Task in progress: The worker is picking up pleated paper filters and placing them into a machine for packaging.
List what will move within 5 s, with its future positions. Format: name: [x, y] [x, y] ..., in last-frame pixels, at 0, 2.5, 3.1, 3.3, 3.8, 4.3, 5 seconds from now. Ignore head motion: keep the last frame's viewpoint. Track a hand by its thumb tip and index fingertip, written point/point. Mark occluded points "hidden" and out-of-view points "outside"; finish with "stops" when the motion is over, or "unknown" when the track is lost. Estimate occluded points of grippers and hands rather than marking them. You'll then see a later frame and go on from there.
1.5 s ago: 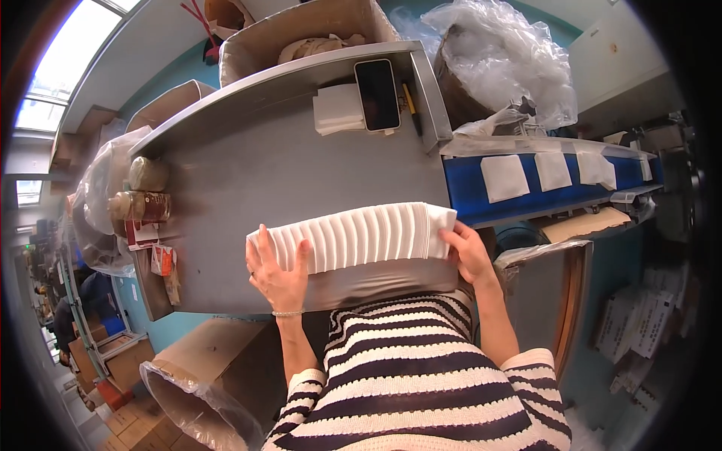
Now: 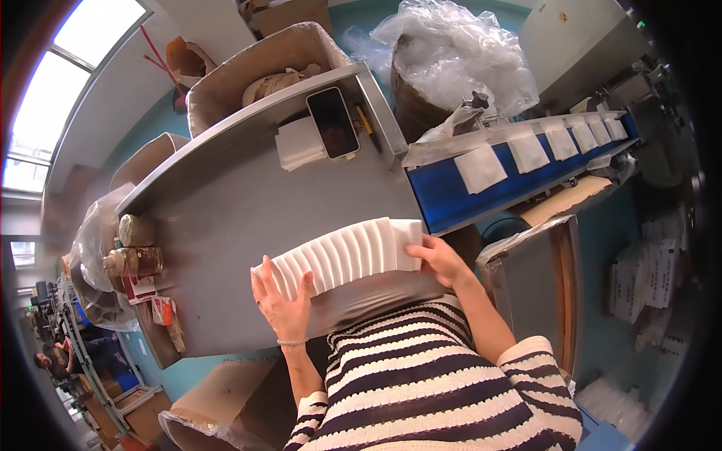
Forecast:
row of white folded paper filters: [336, 257] [338, 254] [336, 245] [352, 243] [355, 243] [360, 245] [362, 246]
small stack of white filters: hidden hidden [376, 241] [427, 180] [427, 180] hidden hidden
left hand: [311, 273]/[266, 258] [339, 267]/[282, 244] [346, 260]/[292, 235] [352, 261]/[305, 234] [362, 262]/[326, 232] [376, 260]/[346, 230] [380, 258]/[322, 233]
right hand: [408, 242]/[402, 236] [370, 253]/[365, 245] [379, 244]/[373, 238] [388, 224]/[387, 221] [393, 224]/[391, 225] [402, 223]/[400, 220] [385, 241]/[380, 239]

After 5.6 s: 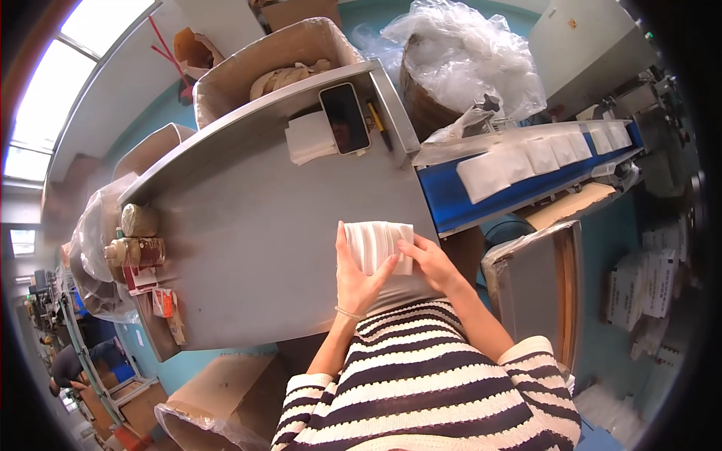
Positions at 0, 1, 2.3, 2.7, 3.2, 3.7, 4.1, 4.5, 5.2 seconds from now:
tape-wrapped cylindrical weight: [562, 379] [562, 379] [562, 379] [562, 379] [562, 379] [562, 379] [560, 373] [555, 364] [555, 364]
small stack of white filters: hidden hidden [414, 219] [493, 173] [493, 173] hidden hidden hidden hidden
left hand: [392, 256]/[342, 226] [393, 251]/[360, 225] [397, 252]/[366, 223] [399, 261]/[384, 235] [425, 274]/[422, 257] [517, 328]/[520, 317] [551, 359]/[558, 343] [531, 353]/[536, 342] [359, 368]/[357, 373]
right hand: [400, 243]/[392, 237] [398, 231]/[397, 224] [425, 228]/[417, 227] [450, 217]/[444, 219] [403, 294]/[403, 295] [479, 374]/[481, 357] [541, 435]/[545, 435] [531, 435]/[529, 435] [435, 438]/[437, 429]

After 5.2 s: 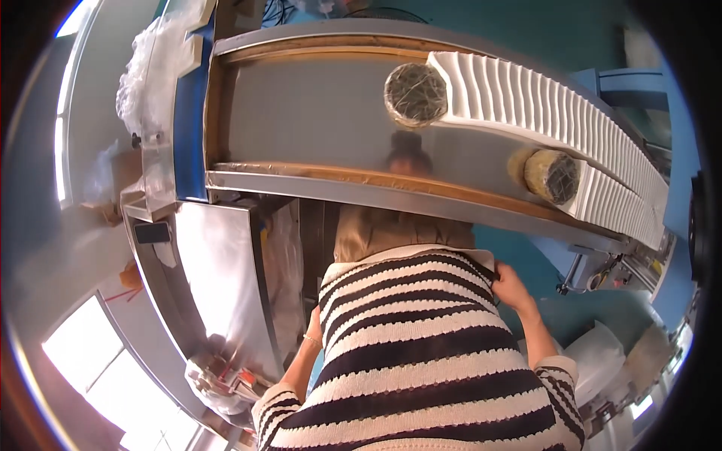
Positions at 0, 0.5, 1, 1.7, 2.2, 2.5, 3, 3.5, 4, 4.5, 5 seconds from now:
row of white folded paper filters: [541, 110] [541, 110] [541, 110] [541, 110] [541, 110] [541, 110] [541, 110] [541, 110] [532, 101] [456, 73] [378, 67]
tape-wrapped cylindrical weight: [415, 96] [415, 96] [415, 96] [415, 96] [415, 96] [415, 96] [415, 96] [383, 141] [386, 147] stops
tape-wrapped cylindrical weight: [552, 176] [552, 176] [552, 176] [552, 176] [552, 176] [552, 176] [552, 176] [527, 178] [536, 176] stops
left hand: [321, 303]/[336, 302] [318, 291]/[335, 288] [335, 282]/[333, 272] [347, 286]/[346, 275] [341, 279]/[340, 271] [335, 277]/[334, 264] [384, 170]/[384, 139] [381, 129]/[390, 98] [413, 75]/[415, 66] [355, 63]/[331, 50] [259, 113]/[238, 93]
right hand: [487, 279]/[482, 266] [490, 274]/[481, 267] [487, 265]/[487, 255] [482, 238]/[476, 228] [468, 249]/[468, 245] [456, 258]/[453, 248] [482, 216]/[493, 211] [535, 172]/[551, 159] [627, 150]/[627, 154] [563, 118]/[567, 115] [524, 104]/[536, 71]

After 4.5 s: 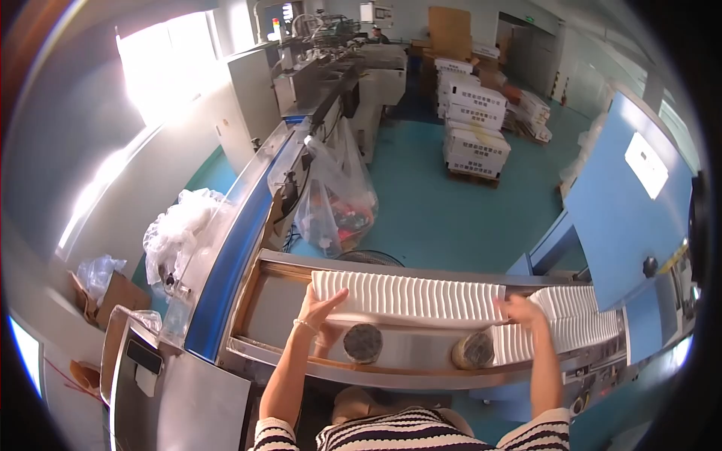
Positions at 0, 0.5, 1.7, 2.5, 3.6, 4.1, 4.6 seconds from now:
row of white folded paper filters: [408, 299] [360, 295] [198, 437] hidden [195, 425] [195, 425] hidden
small stack of white filters: hidden hidden hidden [140, 363] [114, 286] stops
left hand: [346, 293]/[332, 283] [288, 310]/[275, 293] outside unknown
right hand: [487, 304]/[493, 302] [440, 303]/[451, 281] [201, 371]/[210, 365] [211, 358]/[216, 359] [203, 362]/[212, 363] [205, 373]/[214, 369] [208, 352]/[208, 350]

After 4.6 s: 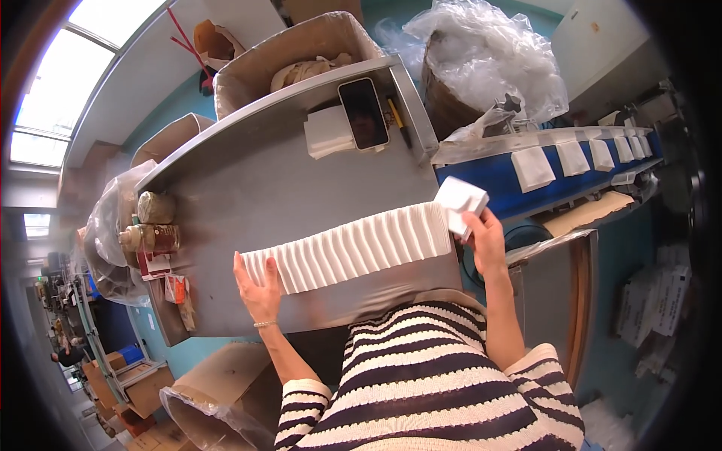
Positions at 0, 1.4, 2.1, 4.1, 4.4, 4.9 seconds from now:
row of white folded paper filters: hidden [340, 248] [351, 246] [361, 246] [373, 242] [377, 242]
small stack of white filters: hidden [444, 215] [538, 168] hidden hidden hidden
right hand: [463, 215]/[460, 206] [450, 219]/[442, 217] [430, 220]/[427, 216] [419, 231]/[414, 227] [437, 220]/[432, 219] [434, 220]/[432, 219]

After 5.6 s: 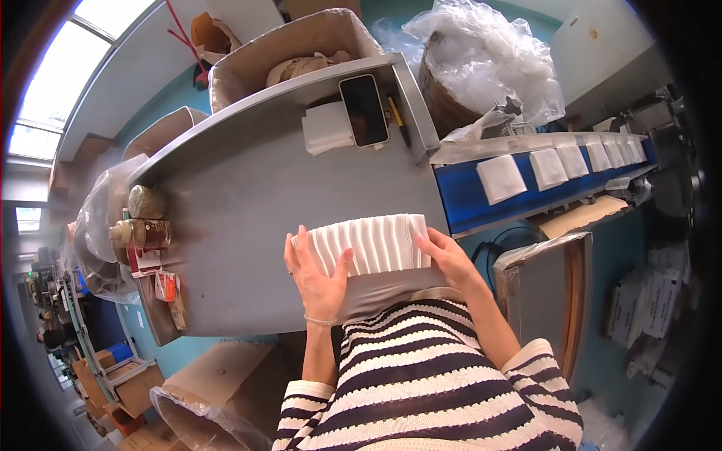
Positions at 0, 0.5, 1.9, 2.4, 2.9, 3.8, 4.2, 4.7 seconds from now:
row of white folded paper filters: [363, 245] [366, 247] [376, 239] [379, 240] [385, 242] [404, 235] [382, 235] [400, 242]
small stack of white filters: hidden hidden hidden hidden hidden hidden [433, 216] [497, 182]
left hand: [353, 253]/[302, 229] [363, 254]/[309, 228] [398, 251]/[351, 216] [405, 254]/[362, 216] [407, 254]/[369, 215] [408, 254]/[375, 218] [403, 252]/[363, 215] [411, 258]/[370, 220]
right hand: [419, 237]/[413, 234] [415, 245]/[409, 241] [415, 237]/[409, 236] [413, 240]/[407, 239] [416, 241]/[410, 237] [425, 226]/[419, 225] [438, 228]/[430, 225] [416, 247]/[407, 247]

